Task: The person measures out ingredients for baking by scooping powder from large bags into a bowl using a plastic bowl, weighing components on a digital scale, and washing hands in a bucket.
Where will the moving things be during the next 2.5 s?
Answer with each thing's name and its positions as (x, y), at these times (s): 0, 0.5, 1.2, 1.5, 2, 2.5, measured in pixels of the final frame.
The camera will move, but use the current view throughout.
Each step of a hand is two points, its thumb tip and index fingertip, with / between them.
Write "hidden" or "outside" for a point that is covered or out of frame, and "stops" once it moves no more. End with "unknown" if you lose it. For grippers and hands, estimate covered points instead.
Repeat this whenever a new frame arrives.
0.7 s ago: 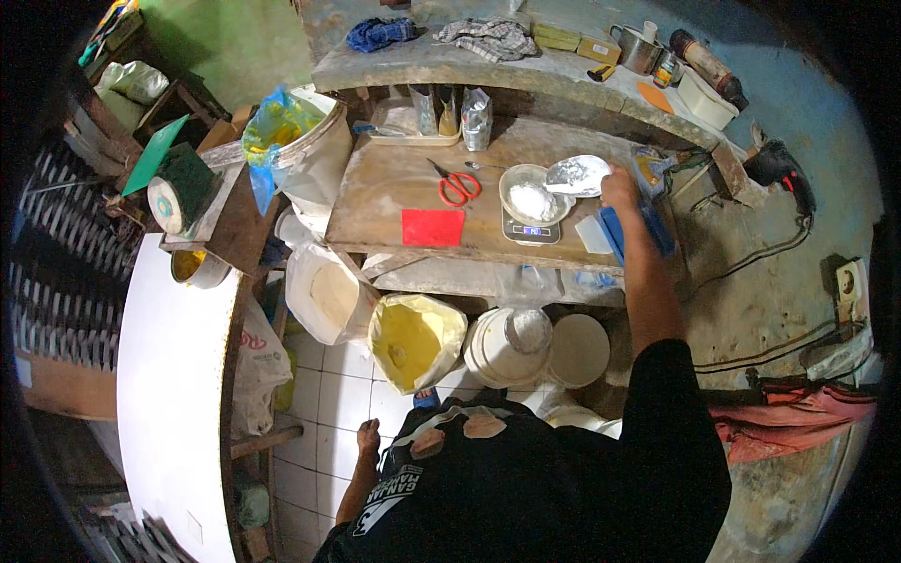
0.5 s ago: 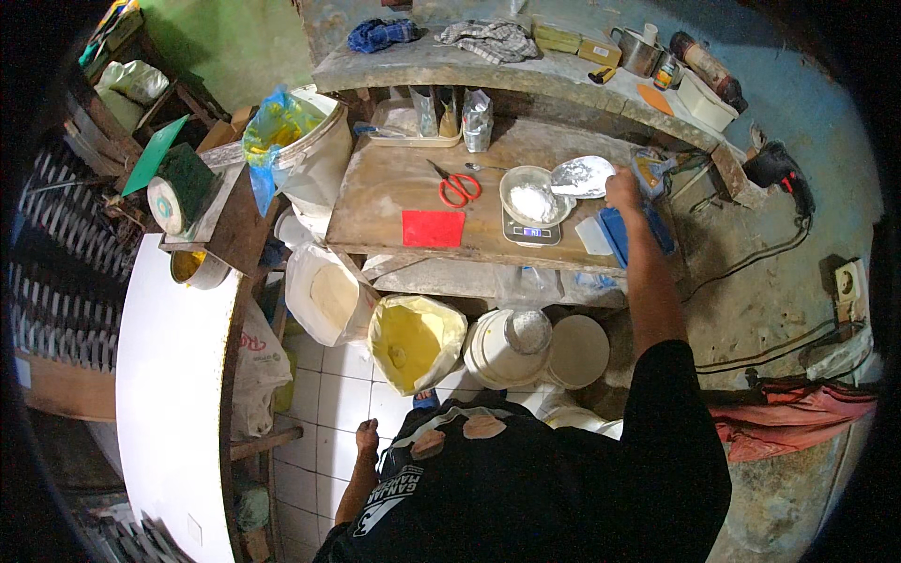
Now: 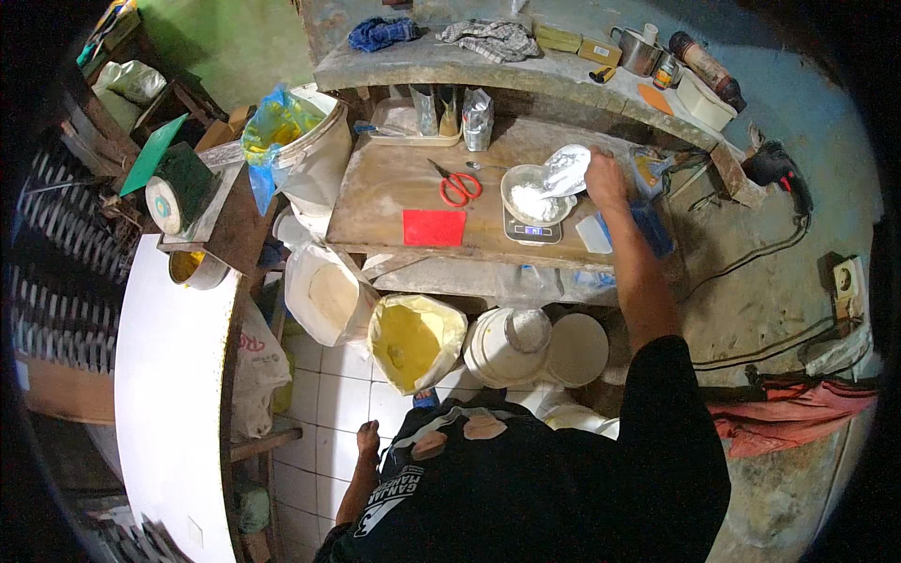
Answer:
metal scoop: (566, 170) (567, 163) (619, 313) (584, 370) hidden hidden
white bucket lid with round sieve on top: (515, 341) (515, 341) (515, 341) (515, 341) (523, 341) (575, 356)
left hand: (380, 420)/(378, 422) (366, 407)/(365, 406) (454, 235)/(445, 207) (449, 209)/(434, 184) (446, 204)/(426, 183) (455, 206)/(440, 187)
right hand: (599, 164)/(597, 157) (590, 149)/(588, 139) (628, 337)/(629, 332) (591, 387)/(592, 386) (523, 379)/(523, 384) (560, 401)/(560, 403)

